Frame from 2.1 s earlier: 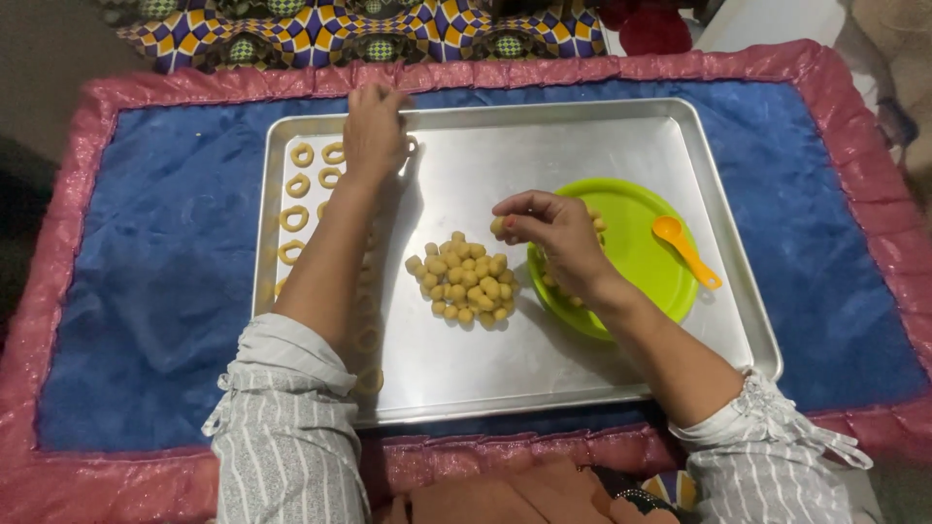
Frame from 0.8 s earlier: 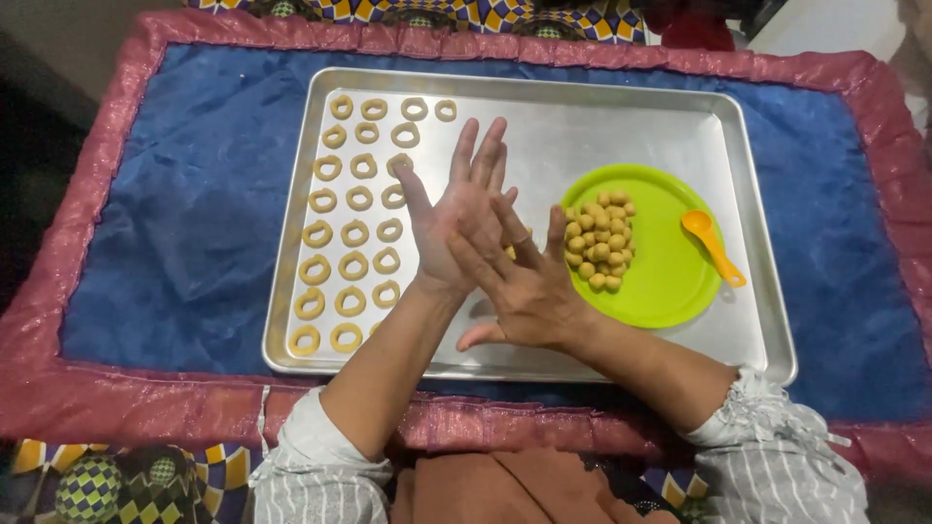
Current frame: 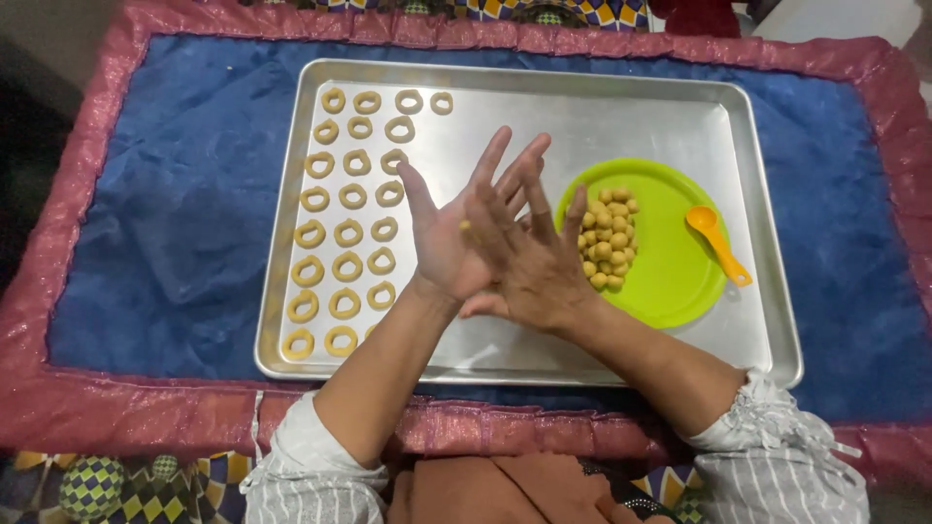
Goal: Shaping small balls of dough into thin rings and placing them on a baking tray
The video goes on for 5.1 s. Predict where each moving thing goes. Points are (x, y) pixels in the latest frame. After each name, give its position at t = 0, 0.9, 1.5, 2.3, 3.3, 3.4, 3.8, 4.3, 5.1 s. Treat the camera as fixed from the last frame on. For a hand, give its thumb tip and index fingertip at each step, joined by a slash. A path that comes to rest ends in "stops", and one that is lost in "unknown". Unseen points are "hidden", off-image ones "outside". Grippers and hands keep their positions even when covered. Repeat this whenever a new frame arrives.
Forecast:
small yellow dough piece: (467, 227) (469, 222) (462, 233) (453, 247) (463, 236) (466, 236) (477, 236) (471, 234) hidden
left hand: (388, 171)/(502, 128) (392, 174)/(499, 134) (390, 177)/(502, 136) (395, 176)/(508, 137) (401, 174)/(520, 143) (400, 176)/(513, 140) (399, 174)/(514, 139) (404, 176)/(516, 144) (406, 178)/(523, 143)
right hand: (454, 311)/(468, 194) (466, 316)/(467, 205) (465, 329)/(462, 222) (466, 360)/(449, 254) (471, 339)/(464, 226) (460, 370)/(441, 268) (468, 321)/(475, 210) (469, 330)/(468, 219) (460, 351)/(452, 242)

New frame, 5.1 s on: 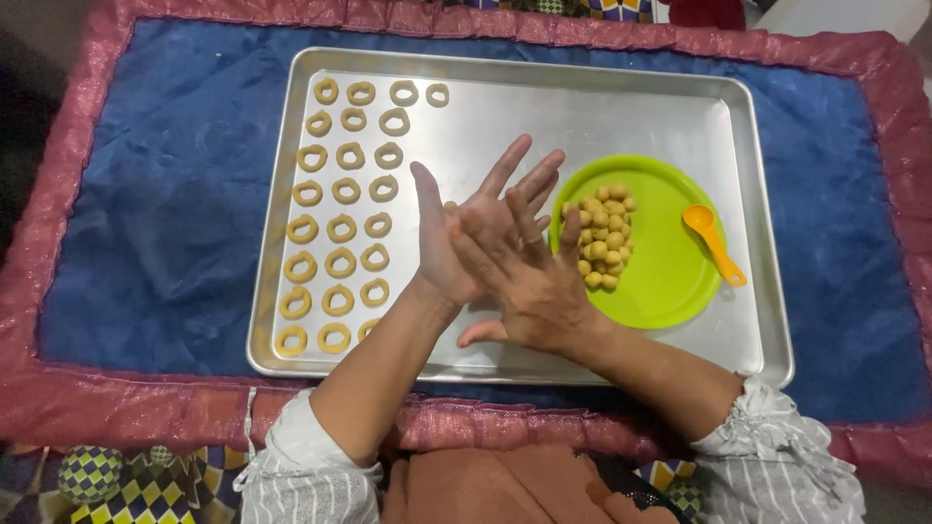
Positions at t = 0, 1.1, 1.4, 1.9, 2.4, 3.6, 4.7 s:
small yellow dough piece: hidden (513, 206) (533, 195) (544, 219) (538, 220) (428, 122) (415, 132)
left hand: (402, 170)/(524, 135) (498, 171)/(509, 174) (497, 173)/(497, 170) (523, 197)/(521, 191) (529, 203)/(527, 198) (416, 112)/(423, 112) (427, 98)/(436, 85)
right hand: (456, 348)/(449, 237) (510, 236)/(518, 185) (550, 207)/(548, 178) (549, 195)/(558, 180) (527, 203)/(533, 192) (427, 110)/(435, 109) (472, 205)/(470, 197)

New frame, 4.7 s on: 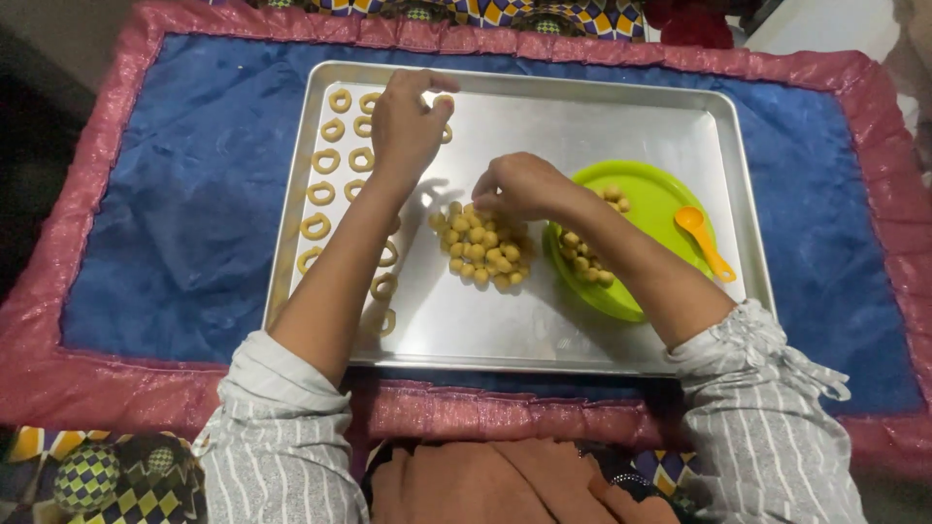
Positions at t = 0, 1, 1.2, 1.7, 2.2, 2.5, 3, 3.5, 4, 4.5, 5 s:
small yellow dough piece: hidden hidden (495, 210) (491, 212) (488, 214) (494, 213) (496, 219) (498, 225) (497, 231) (496, 236) (484, 234)
left hand: (444, 104)/(454, 91) (446, 160)/(482, 131) (444, 164)/(483, 135) (399, 178)/(467, 127) (410, 183)/(493, 133) (408, 184)/(498, 132) (400, 181)/(496, 136) (408, 179)/(521, 144) (402, 179)/(504, 139) (406, 180)/(519, 146) (403, 178)/(510, 143)
right hand: (486, 207)/(484, 200) (477, 214)/(483, 202) (490, 207)/(493, 195) (460, 335)/(469, 217) (472, 285)/(490, 184) (472, 287)/(494, 179) (459, 361)/(453, 245) (496, 291)/(508, 172) (464, 357)/(450, 250) (484, 292)/(499, 178) (465, 332)/(454, 235)

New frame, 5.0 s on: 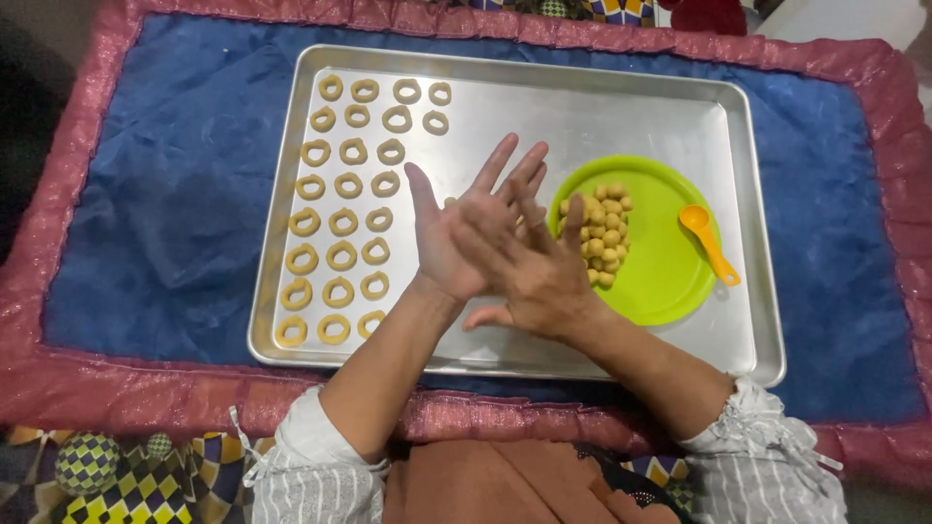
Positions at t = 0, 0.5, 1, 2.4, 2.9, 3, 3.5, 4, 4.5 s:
small yellow dough piece: (481, 230) (469, 229) hidden hidden hidden (474, 235) (492, 223) (513, 207) (541, 207)
left hand: (398, 170)/(509, 135) (397, 170)/(504, 137) (403, 170)/(505, 137) (406, 171)/(512, 137) (405, 172)/(513, 138) (405, 168)/(515, 135) (519, 192)/(548, 206) (501, 172)/(506, 164) (519, 193)/(510, 182)
right hand: (459, 329)/(449, 229) (464, 320)/(465, 207) (461, 356)/(442, 249) (455, 354)/(439, 246) (459, 351)/(440, 248) (469, 313)/(469, 202) (524, 214)/(523, 199) (512, 230)/(520, 196) (551, 191)/(546, 173)

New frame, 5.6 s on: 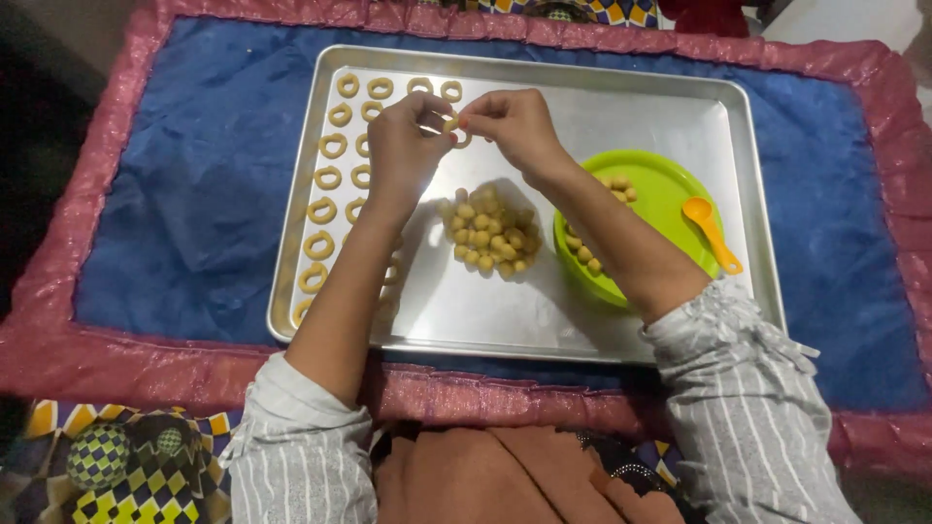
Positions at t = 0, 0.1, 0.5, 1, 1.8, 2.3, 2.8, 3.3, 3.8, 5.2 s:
small yellow dough piece: (456, 132) (443, 134) (436, 145) stops
small yellow dough piece: hidden hidden hidden hidden hidden (500, 213) (481, 222) (469, 232) hidden hidden
left hand: (450, 141)/(448, 113) (431, 136)/(429, 119) (427, 142)/(426, 127) (427, 115)/(423, 104) (395, 130)/(456, 94) (429, 170)/(511, 120) (409, 172)/(480, 115) (402, 171)/(489, 119) (414, 166)/(516, 130) (413, 167)/(517, 138)
right hand: (464, 124)/(459, 121) (452, 127)/(451, 124) (445, 137)/(449, 137) (477, 158)/(477, 153) (459, 254)/(452, 197) (482, 284)/(501, 178) (460, 312)/(480, 197) (456, 329)/(470, 215) (469, 322)/(462, 220) (466, 310)/(471, 205)

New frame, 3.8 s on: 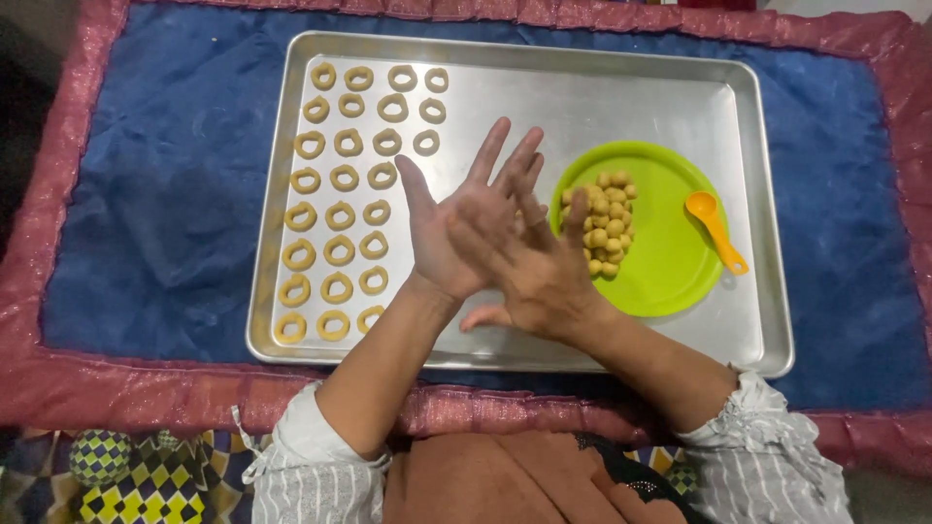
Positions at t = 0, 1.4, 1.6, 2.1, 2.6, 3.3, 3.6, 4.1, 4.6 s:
right hand: (456, 329)/(446, 222) (453, 317)/(454, 206) (451, 330)/(444, 225) (452, 322)/(452, 209) (453, 315)/(457, 200) (453, 311)/(457, 199) (466, 293)/(477, 175) (452, 348)/(433, 241) (451, 329)/(443, 221)

